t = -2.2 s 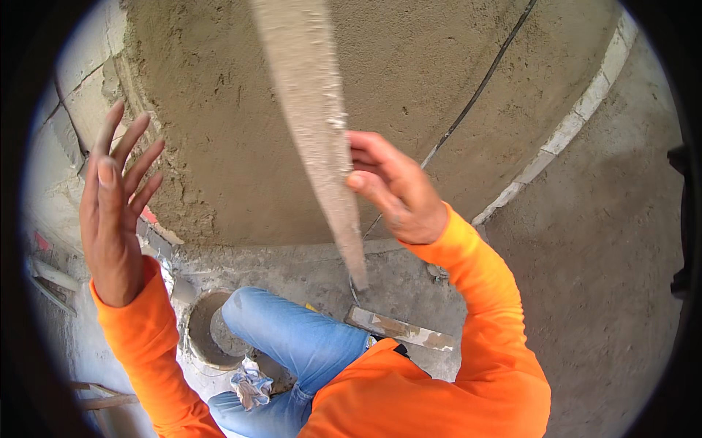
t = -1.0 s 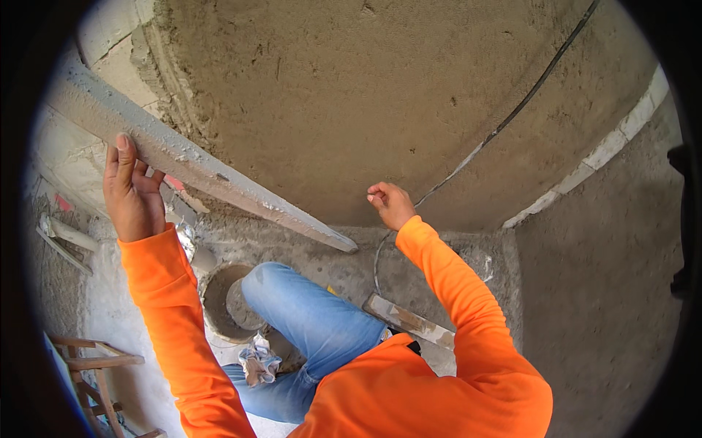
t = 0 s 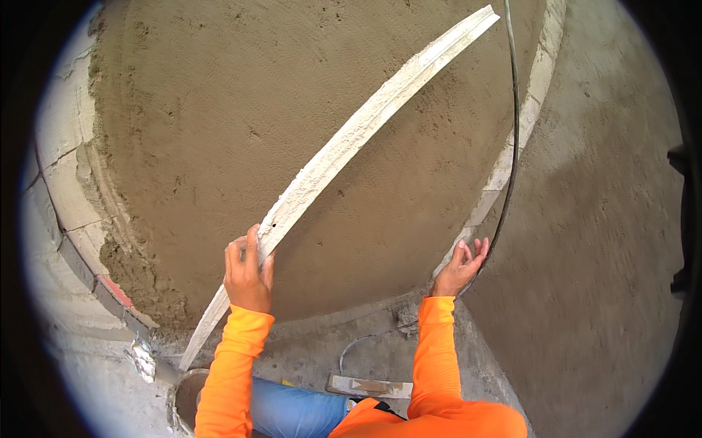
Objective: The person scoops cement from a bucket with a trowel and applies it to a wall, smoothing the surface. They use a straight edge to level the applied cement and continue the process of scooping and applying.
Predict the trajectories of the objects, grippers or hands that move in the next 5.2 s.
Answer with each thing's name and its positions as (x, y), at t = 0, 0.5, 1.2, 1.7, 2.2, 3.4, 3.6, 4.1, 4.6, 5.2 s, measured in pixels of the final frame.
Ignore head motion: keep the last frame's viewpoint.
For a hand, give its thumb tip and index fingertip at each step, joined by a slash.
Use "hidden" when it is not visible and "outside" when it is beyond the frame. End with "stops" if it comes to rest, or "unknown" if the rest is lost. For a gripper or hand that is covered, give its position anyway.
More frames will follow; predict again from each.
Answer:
long metal straight edge: (298, 197) (295, 255) (334, 270) (319, 299) (287, 273) (261, 300) (255, 288) (245, 292) (255, 294) (262, 302)
black cable: (505, 208) (384, 214) (428, 187) (400, 273) stops
left hand: (268, 253)/(254, 226) (306, 259)/(295, 234) (227, 334)/(242, 338) (262, 322)/(271, 329) (244, 279)/(240, 290) (212, 306)/(209, 313) (221, 295)/(216, 303) (210, 297)/(206, 305) (222, 300)/(218, 309) (227, 308)/(224, 316)
right hand: (462, 241)/(485, 238) (363, 210)/(363, 202) (392, 227)/(391, 231) (433, 225)/(430, 225) (428, 236)/(418, 243) (377, 266)/(371, 273) (391, 262)/(382, 270) (380, 261)/(373, 269) (387, 263)/(381, 270) (386, 269)/(382, 276)

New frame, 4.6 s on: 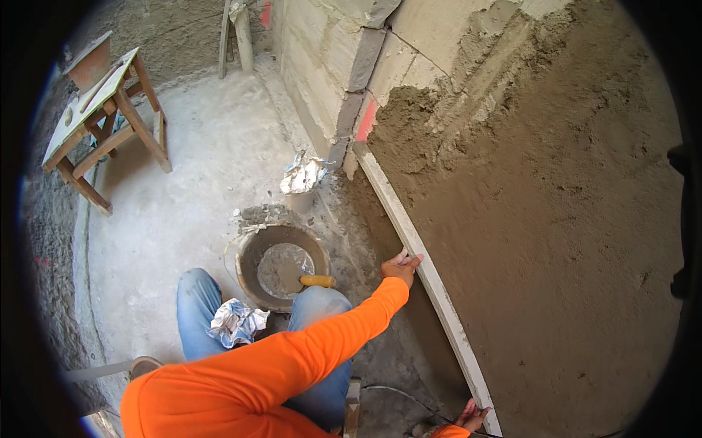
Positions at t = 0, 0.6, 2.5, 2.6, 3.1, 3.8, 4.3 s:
long metal straight edge: (434, 285) (426, 295) (411, 304) (411, 303) (459, 278) (440, 299) (420, 327)
left hand: (419, 255)/(404, 248) (410, 259)/(397, 255) (393, 264)/(385, 261) (396, 263)/(387, 259) (449, 247)/(432, 237) (422, 266)/(392, 257) (400, 288)/(375, 287)
right hand: (492, 405)/(481, 399) (485, 406)/(476, 401) (464, 398)/(454, 393) (466, 399)/(456, 394) (495, 407)/(491, 399) (504, 412)/(498, 406) (500, 411)/(481, 417)

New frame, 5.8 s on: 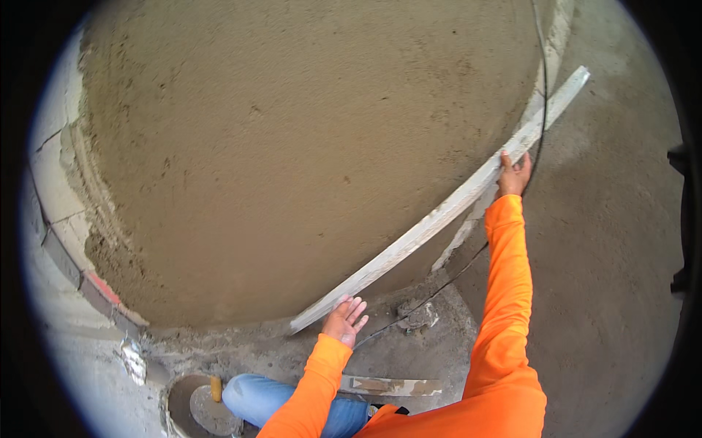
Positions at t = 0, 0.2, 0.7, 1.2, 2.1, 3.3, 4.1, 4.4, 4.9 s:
long metal straight edge: (441, 217) (451, 232) (415, 263) (408, 325) stops
trowel with yellow handle: (216, 392) (216, 392) (216, 392) (218, 403) (216, 335) (183, 387) (191, 426) (197, 437) (202, 429)
left hand: (346, 302)/(348, 295) (311, 333)/(309, 314) (179, 429)/outside (186, 435)/outside (185, 437)/outside (184, 435)/outside (186, 433)/(188, 436) (188, 433)/(188, 437) outside
right hand: (502, 153)/(523, 153) (510, 157)/(523, 154) (451, 163)/(476, 159) (220, 399)/(215, 390) (229, 336)/(231, 328) (209, 370)/(208, 359) (210, 403)/(210, 398) (214, 406)/(212, 399) (216, 398)/(214, 391)

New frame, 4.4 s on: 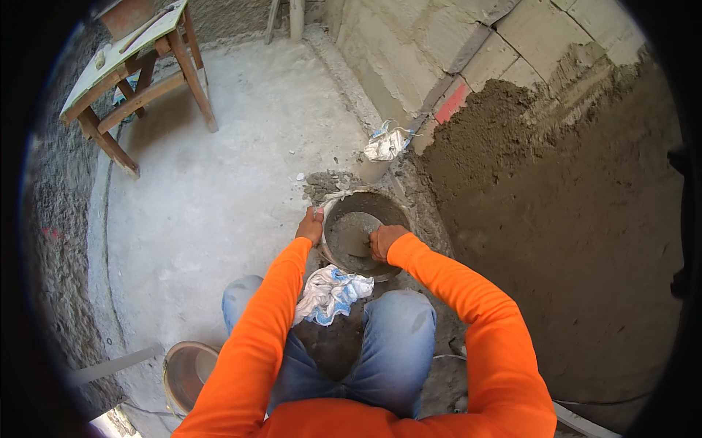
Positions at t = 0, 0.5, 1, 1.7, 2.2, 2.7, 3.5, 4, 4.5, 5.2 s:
trowel with yellow handle: (360, 237) (368, 241) (367, 249) (387, 259) (387, 259) (387, 259) (358, 227) (367, 230) (382, 225) (417, 168)
reddish-brown water bucket with yellow handle: (195, 376) (195, 376) (195, 376) (182, 344) (186, 247) (220, 195) (187, 258) stops
left hand: (321, 208)/(310, 207) (258, 206)/(246, 188) (206, 421)/outside (183, 384)/(187, 379) (179, 293)/(173, 288) (195, 236)/(191, 231) (188, 297)/(195, 302) (315, 225)/(303, 216) (326, 240)/(320, 220) (326, 241)/(321, 219)
right hand: (381, 246)/(385, 242) (384, 245)/(389, 241) (387, 248)/(389, 243) (354, 237)/(361, 233) (208, 253)/(215, 247) (320, 189)/(317, 196) (365, 216)/(371, 217) (385, 235)/(389, 235) (400, 223)/(400, 218) (441, 190)/(442, 184)

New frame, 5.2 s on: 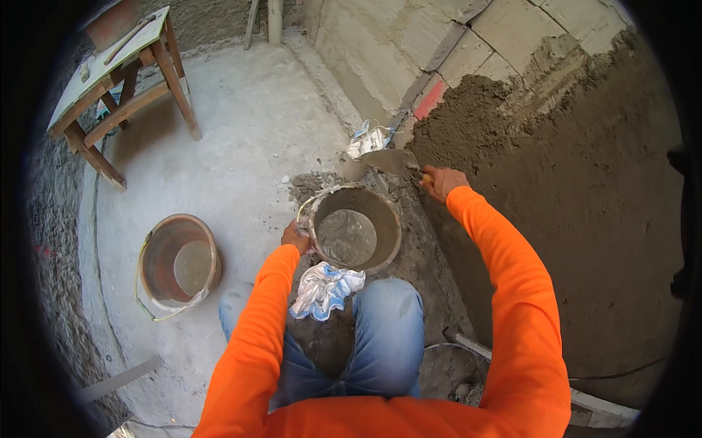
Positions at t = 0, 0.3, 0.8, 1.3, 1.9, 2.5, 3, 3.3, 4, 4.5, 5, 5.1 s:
trowel with yellow handle: (399, 164) (398, 210) (350, 207) (337, 223) (363, 213) (348, 246) (351, 214) (352, 216) (353, 236) (352, 246) (367, 216) (369, 209)
gray cement-coated bucket: (354, 228) (353, 228) (363, 227) (341, 223) (350, 223) (342, 223) stops
left hand: (315, 240)/(308, 219) (313, 241)/(307, 220) (333, 235)/(329, 213) (306, 227)/(301, 202) (314, 229)/(309, 204) (312, 231)/(305, 207) (306, 229)/(300, 205) (309, 228)/(305, 204) (313, 226)/(309, 203) (315, 224)/(310, 201) (308, 225)/(302, 203) (306, 225)/(300, 203)
right hand: (424, 184)/(424, 178) (420, 213)/(421, 206) (367, 215)/(369, 212) (361, 227)/(363, 229) (373, 227)/(378, 224) (360, 245)/(363, 242) (359, 236)/(363, 231) (360, 233)/(365, 230) (372, 237)/(376, 234) (367, 257)/(374, 255) (382, 234)/(393, 229) (389, 227)/(400, 221)

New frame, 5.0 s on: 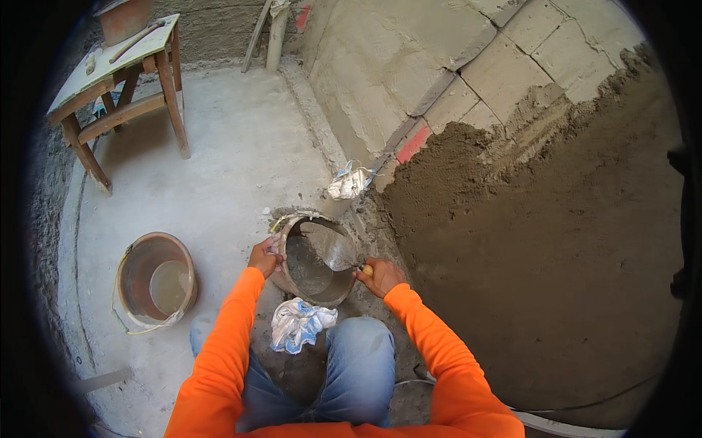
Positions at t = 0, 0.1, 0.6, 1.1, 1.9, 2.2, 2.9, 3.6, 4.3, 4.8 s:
trowel with yellow handle: (343, 256) (345, 250) (334, 279) (330, 279) (330, 282) (330, 272) (414, 186) (348, 263) (389, 210) (339, 277)
left hand: (285, 259)/(281, 236) (283, 259)/(279, 236) (297, 261)/(292, 236) (299, 262)/(295, 239) (300, 262)/(296, 238) (288, 257)/(283, 237) (268, 260)/(263, 242) (295, 258)/(290, 239) (289, 259)/(283, 240) (300, 259)/(295, 241)
right hand: (357, 274)/(367, 269) (363, 268)/(374, 262) (348, 276)/(353, 274) (344, 270)/(348, 272) (344, 295)/(352, 289) (345, 287)/(356, 281) (420, 204)/(427, 212) (362, 281)/(373, 277) (402, 222)/(411, 224) (356, 290)/(366, 286)

